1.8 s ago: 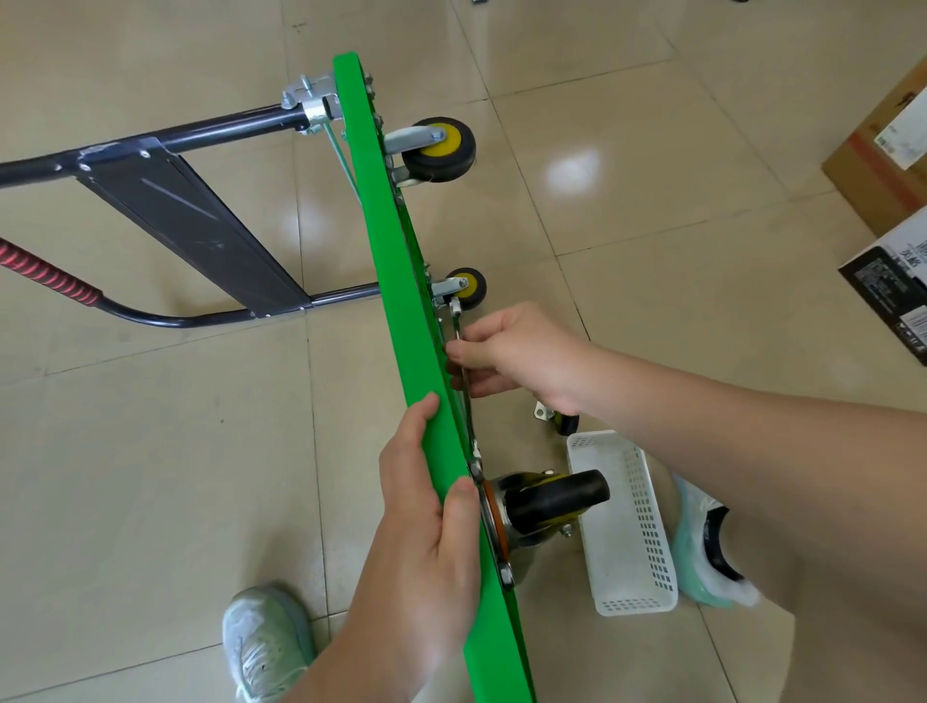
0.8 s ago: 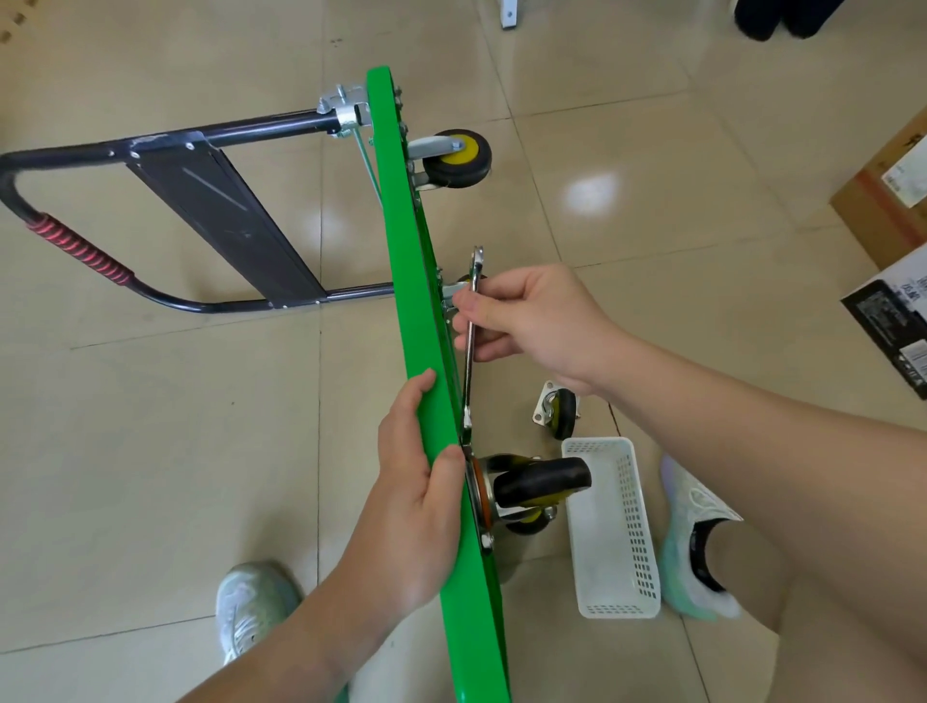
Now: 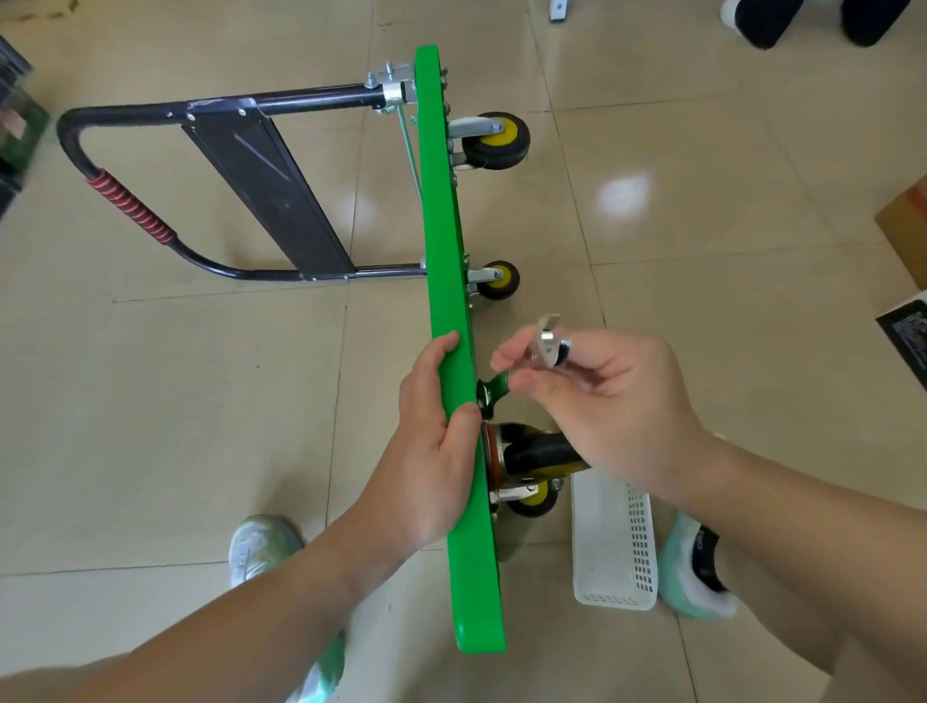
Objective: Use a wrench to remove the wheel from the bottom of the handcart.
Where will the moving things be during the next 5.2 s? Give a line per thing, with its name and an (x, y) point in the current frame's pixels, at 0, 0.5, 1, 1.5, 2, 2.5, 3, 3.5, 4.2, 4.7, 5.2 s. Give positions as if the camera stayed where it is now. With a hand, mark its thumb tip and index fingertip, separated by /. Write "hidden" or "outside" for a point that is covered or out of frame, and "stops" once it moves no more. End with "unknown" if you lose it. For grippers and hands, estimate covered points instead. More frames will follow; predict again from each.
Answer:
silver open-end wrench: (519, 368) (551, 394) (509, 401) (523, 447) (571, 603) (565, 479) (538, 584) (534, 619) (643, 470) (610, 473) (606, 457)
green handcart: (450, 312) (458, 319) (456, 321) (454, 320) (461, 324) (461, 323) (458, 323) (458, 323) (460, 323) (466, 332) (461, 321)
right hand: (511, 383)/(501, 358) (543, 355)/(542, 346) (493, 374)/(488, 364) (507, 464)/(499, 448) (554, 591)/(554, 583) (558, 502)/(548, 484) (535, 571)/(521, 560) (521, 603)/(517, 580) (650, 441)/(652, 449) (623, 467)/(624, 476) (607, 457)/(607, 459)

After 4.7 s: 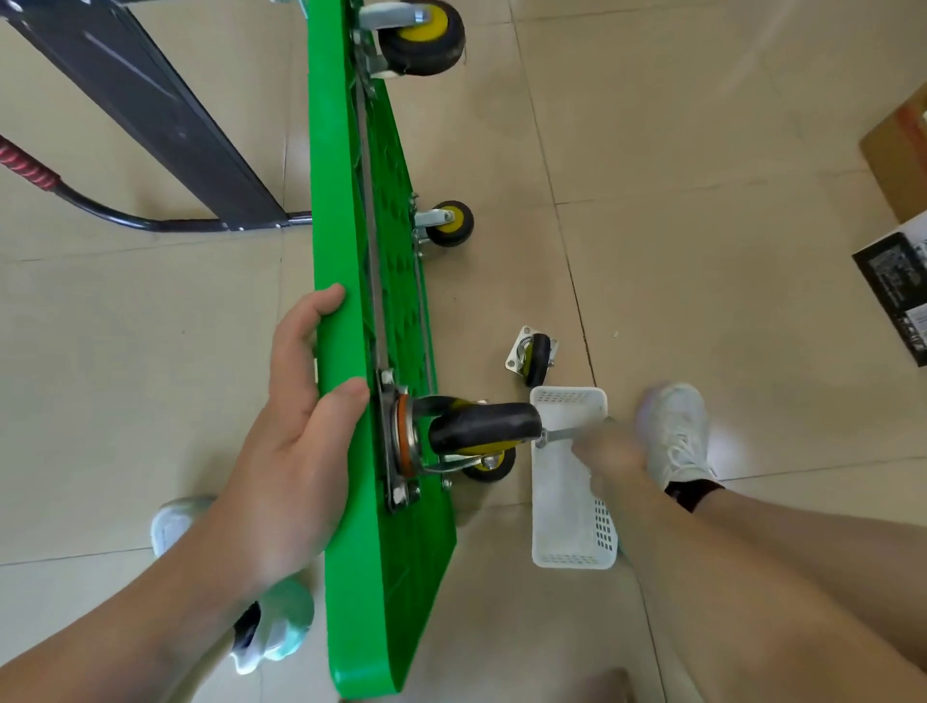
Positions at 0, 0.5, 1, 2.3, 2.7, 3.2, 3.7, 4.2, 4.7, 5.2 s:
green handcart: (350, 283) (344, 267) (320, 273) (329, 289) (326, 303) (325, 294) (323, 289) stops
left hand: (346, 384)/(333, 289) (351, 385)/(339, 291) (361, 373)/(338, 285) (345, 423)/(314, 339) (343, 432)/(305, 348) stops
right hand: (583, 425)/(583, 435) (565, 417)/(565, 419) (408, 355)/(406, 380) (379, 362)/(370, 394) (399, 350)/(391, 372) (376, 361)/(372, 387) (383, 372)/(366, 366) (381, 369)/(368, 363) (382, 377)/(370, 368) (391, 351)/(380, 389)

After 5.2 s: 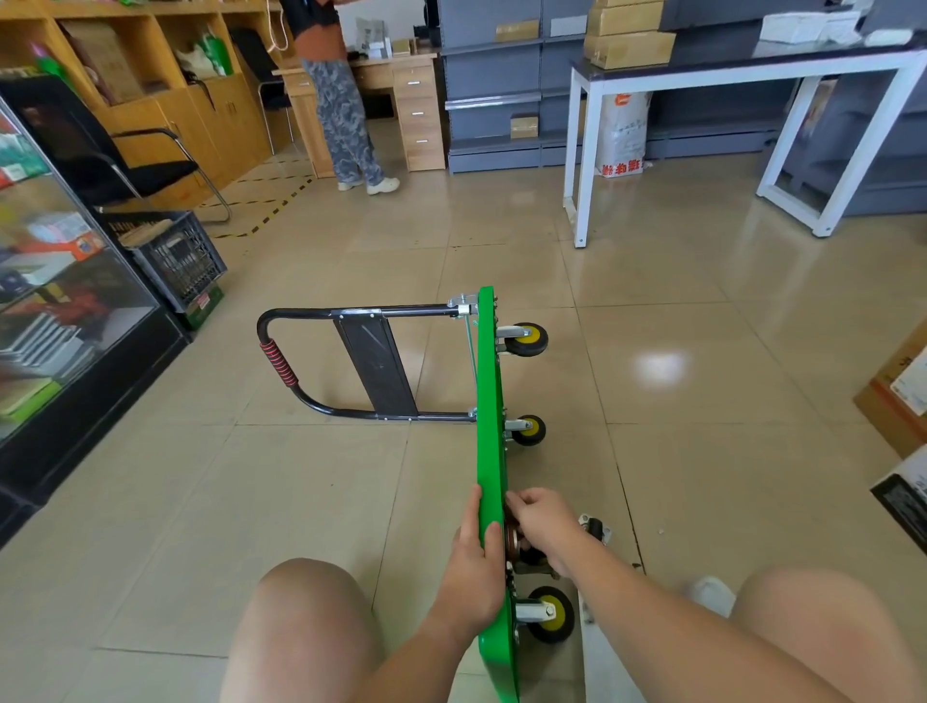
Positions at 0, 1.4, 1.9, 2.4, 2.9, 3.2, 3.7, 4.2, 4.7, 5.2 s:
small metal nut: (510, 497) hidden hidden outside stops
right hand: (509, 492)/(501, 512) (581, 559)/(579, 560) (619, 668)/(620, 669) (573, 621)/(570, 626) (508, 561)/(506, 585) (510, 558)/(506, 578) (500, 563)/(497, 569) (504, 556)/(498, 572) (503, 569)/(497, 567) (502, 556)/(498, 565)

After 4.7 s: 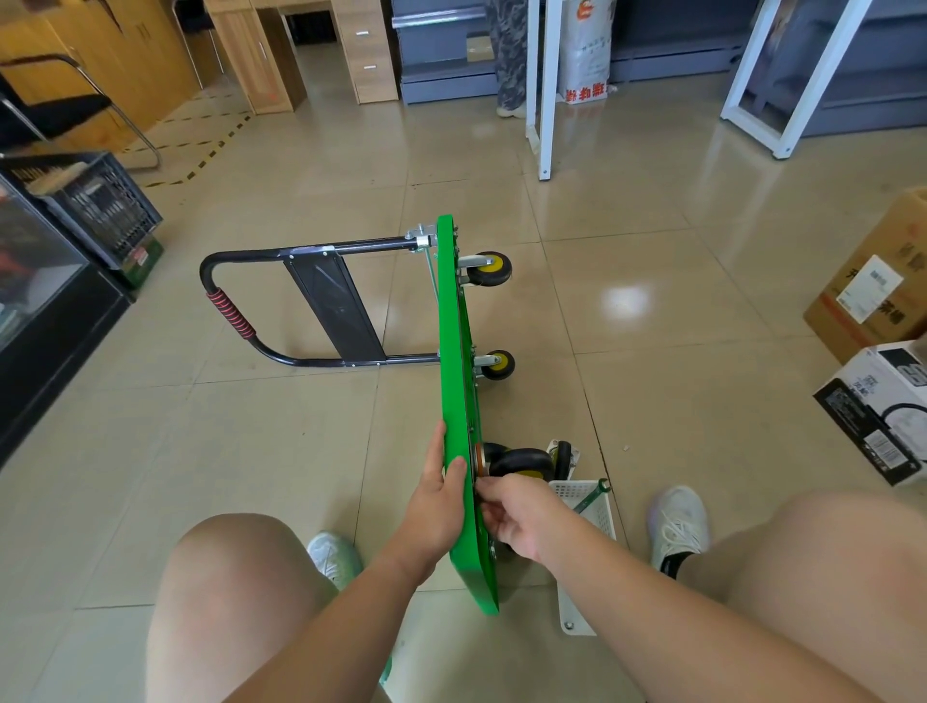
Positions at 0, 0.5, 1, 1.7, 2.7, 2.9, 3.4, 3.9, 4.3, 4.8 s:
small metal nut: (478, 484) (478, 479) (479, 483) hidden hidden hidden hidden (583, 551) stops
left hand: (455, 456)/(441, 415) (457, 457)/(442, 415) (456, 470)/(446, 427) (459, 472)/(463, 430) stops
right hand: (473, 487)/(467, 486) (471, 474)/(467, 483) (470, 477)/(463, 483) (556, 562)/(558, 553) (480, 493)/(477, 511) (480, 497)/(477, 508) (476, 502)/(471, 499) stops

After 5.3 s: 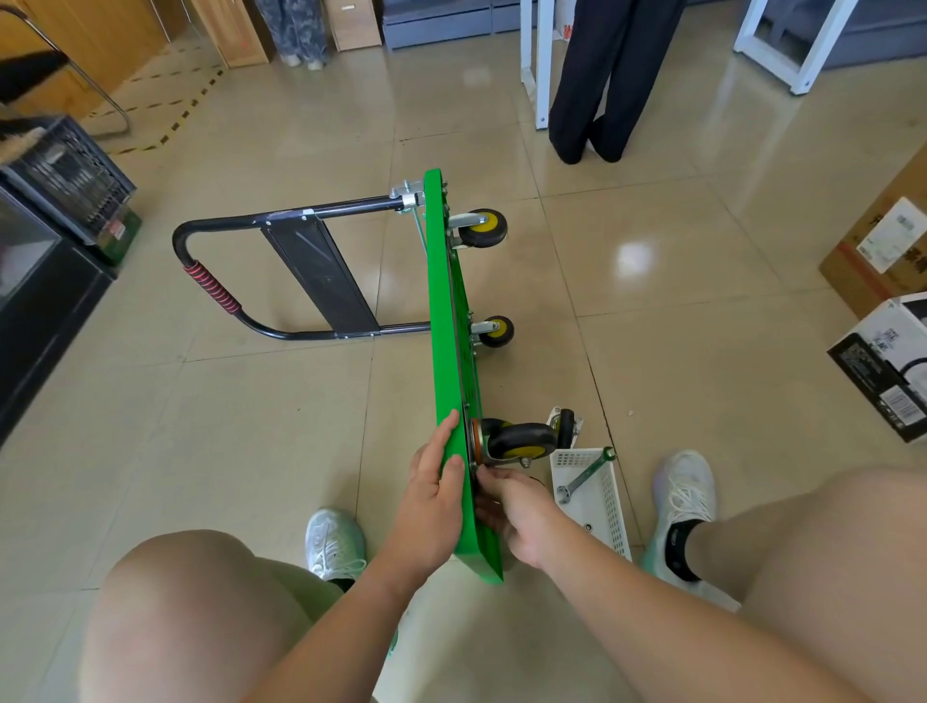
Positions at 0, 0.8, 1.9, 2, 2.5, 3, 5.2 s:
small metal nut: (479, 474) (480, 475) (481, 476) (481, 475) (479, 476) (480, 476) (589, 520)
right hand: (475, 472)/(467, 472) (475, 476)/(466, 475) (476, 482)/(467, 470) (475, 483)/(464, 469) (474, 478)/(466, 472) (477, 480)/(468, 472) (591, 533)/(588, 527)

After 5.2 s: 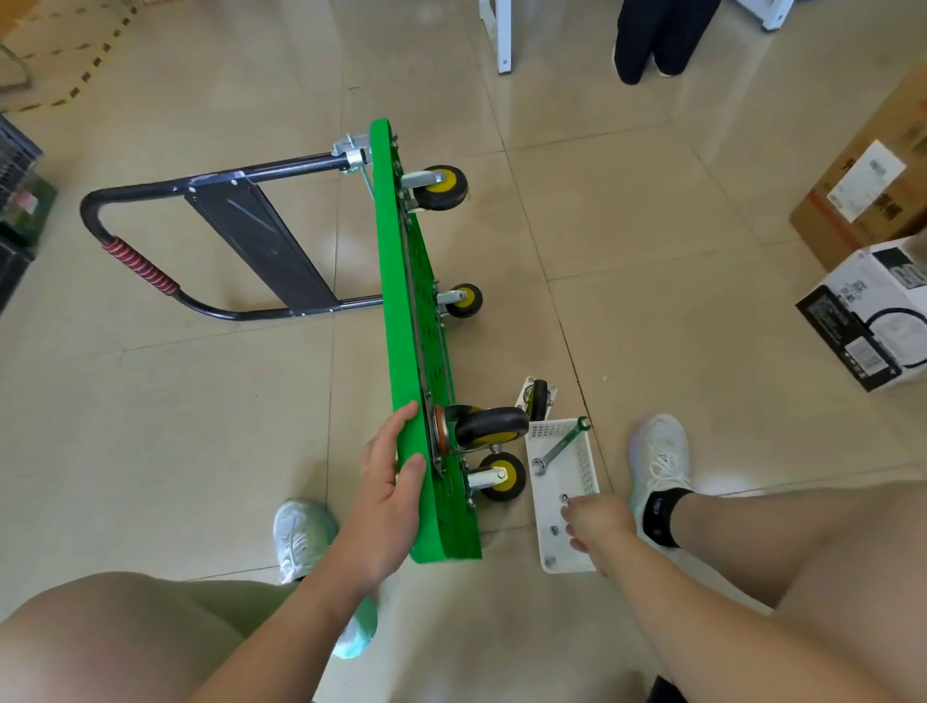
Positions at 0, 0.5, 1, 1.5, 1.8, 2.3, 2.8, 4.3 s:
green handcart: (407, 333) (400, 320) (398, 313) stops
left hand: (417, 454)/(421, 399) (401, 389)/(399, 342) stops
right hand: (567, 512)/(565, 507) (483, 377)/(476, 368) (432, 391)/(454, 414) (430, 398)/(435, 401) (432, 408)/(433, 402) (430, 400)/(432, 402) (435, 409)/(430, 399) (434, 408)/(439, 409)

